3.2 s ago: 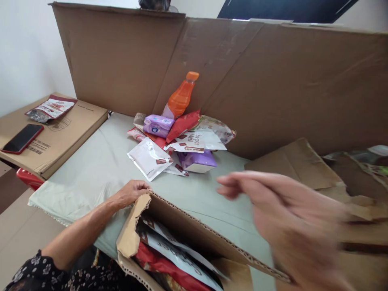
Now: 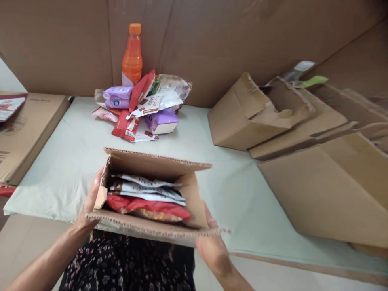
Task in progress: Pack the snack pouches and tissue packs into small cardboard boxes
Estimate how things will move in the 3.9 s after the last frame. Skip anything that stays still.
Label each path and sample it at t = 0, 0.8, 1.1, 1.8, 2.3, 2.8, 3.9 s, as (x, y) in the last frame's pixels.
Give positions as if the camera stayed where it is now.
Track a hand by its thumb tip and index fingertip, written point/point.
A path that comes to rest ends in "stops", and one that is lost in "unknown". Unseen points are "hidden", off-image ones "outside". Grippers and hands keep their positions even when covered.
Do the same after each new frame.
small taped cardboard box: (155, 194) (183, 127) (171, 122) hidden hidden hidden hidden
left hand: (100, 174)/(111, 165) (116, 161)/(118, 148) (114, 162)/(112, 143) (117, 162)/(125, 146) (121, 167)/(128, 148) (131, 186)/(137, 162) (131, 207)/(128, 171)
right hand: (205, 215)/(185, 191) (186, 179)/(192, 155) (184, 160)/(211, 127) (174, 181)/(171, 151) (180, 183)/(176, 153) (192, 198)/(193, 163) unknown

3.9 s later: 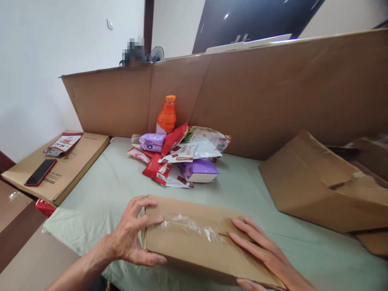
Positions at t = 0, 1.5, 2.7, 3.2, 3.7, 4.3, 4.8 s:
small taped cardboard box: hidden (74, 144) (103, 123) stops
small cardboard box with torn flaps: (321, 182) (321, 182) (321, 182) (335, 167) outside (215, 233) (195, 224)
left hand: (164, 266)/(163, 219) (79, 157)/(72, 149) (142, 209)/(149, 198) unknown

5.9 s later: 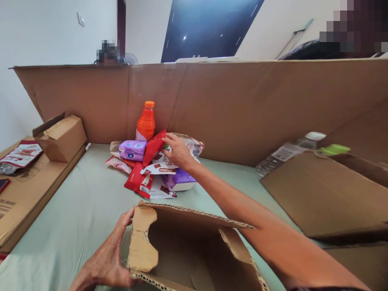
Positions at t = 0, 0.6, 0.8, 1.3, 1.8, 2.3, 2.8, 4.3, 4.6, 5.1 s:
small cardboard box with torn flaps: (191, 251) (195, 256) (196, 254) (193, 251) (199, 260) (204, 264) (207, 268) (211, 286) (211, 286) outside
red noodle packet: (155, 146) (281, 190) (293, 234) (290, 290) (281, 272) (275, 264) outside (178, 270) (181, 272) (177, 271)
left hand: (142, 288)/(134, 209) (142, 273)/(132, 204) (141, 269)/(132, 201) (140, 269)/(129, 197) (145, 275)/(134, 200) (144, 277)/(135, 199) (145, 283)/(135, 202) (145, 285)/(143, 210) (145, 286)/(143, 210) outside/(143, 220)
right hand: (164, 149)/(158, 142) (305, 174)/(290, 176) (305, 222)/(293, 222) outside/(255, 267) (275, 285)/(257, 249) outside/(279, 257) outside (199, 275)/(186, 277) (208, 279)/(196, 276) (203, 273)/(196, 282)

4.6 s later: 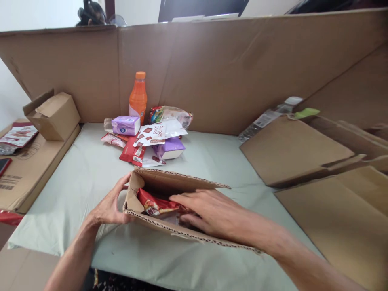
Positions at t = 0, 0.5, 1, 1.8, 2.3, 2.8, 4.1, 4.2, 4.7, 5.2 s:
small cardboard box with torn flaps: (179, 207) (178, 209) (183, 216) (181, 218) (182, 213) (181, 208) (180, 208) (182, 207) (182, 210) (175, 206)
red noodle packet: (161, 206) (158, 207) (164, 219) (162, 219) (176, 220) (174, 213) (175, 215) (177, 215) (175, 216) (173, 213)
left hand: (136, 221)/(133, 172) (141, 223)/(132, 176) (144, 235)/(165, 211) (143, 236)/(152, 229) (140, 232)/(151, 229) (142, 231)/(152, 227) (144, 233)/(147, 229) (144, 234)/(147, 230) (146, 234)/(148, 229) (143, 231)/(149, 230)
right hand: (181, 211)/(173, 212) (179, 210)/(174, 217) (179, 211)/(171, 221) (176, 212)/(166, 212) (190, 179)/(181, 181) (157, 170)/(142, 158) (147, 169)/(136, 161) (149, 172)/(139, 165) (176, 174)/(165, 172) (191, 206)/(174, 192)

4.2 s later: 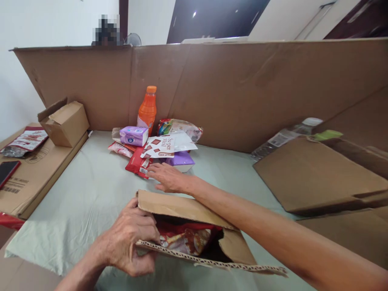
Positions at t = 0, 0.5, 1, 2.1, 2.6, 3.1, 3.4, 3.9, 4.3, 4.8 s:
small cardboard box with torn flaps: (194, 230) (194, 233) (187, 229) (198, 228) (186, 224) (197, 235) (194, 236) (194, 235) (191, 229) (194, 223)
red noodle packet: (188, 239) (187, 240) (184, 237) (189, 230) (188, 235) (190, 236) (190, 234) (171, 234) (187, 238) (190, 235)
white Super Meal pouch: (162, 145) (162, 145) (162, 145) (166, 138) (186, 160) (232, 211) (185, 212) (176, 218) (180, 220) (182, 218)
white Super Meal pouch: hidden hidden hidden (175, 145) (175, 145) (175, 145) (175, 145) (175, 145) (175, 145) (175, 133)
left hand: (151, 256)/(153, 252) (153, 257)/(155, 252) (150, 254)/(157, 253) (152, 249)/(164, 250) (153, 248)/(162, 254) (150, 252)/(157, 251) (149, 253)/(153, 249) (149, 255)/(169, 227) (148, 253)/(175, 231) (151, 249)/(173, 224)
right hand: (156, 186)/(146, 177) (189, 193)/(177, 190) (207, 232)/(186, 212) (171, 136)/(164, 138) unknown

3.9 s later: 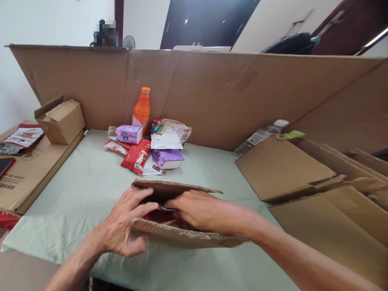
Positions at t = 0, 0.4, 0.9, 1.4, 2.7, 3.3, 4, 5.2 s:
small cardboard box with torn flaps: (182, 217) (180, 212) (183, 208) (186, 217) (184, 218) (184, 213) (189, 212) (184, 214)
red noodle packet: (162, 217) (176, 221) (179, 219) (184, 219) (172, 215) stops
white Super Meal pouch: (166, 141) (166, 141) (168, 132) (274, 155) (164, 202) (168, 200) (168, 200) (153, 204)
left hand: (143, 237)/(161, 211) (143, 236)/(166, 214) (145, 233)/(165, 209) (145, 232)/(166, 215) (142, 233)/(154, 218) (143, 230)/(157, 215) (151, 226)/(150, 194) (140, 230)/(144, 208)
right hand: (178, 215)/(173, 224) (201, 151)/(192, 146) (178, 131)/(171, 132) (276, 143)/(267, 158) (188, 205)/(178, 210) (201, 195)/(187, 196) (226, 201)/(205, 202) (162, 209)/(147, 210)

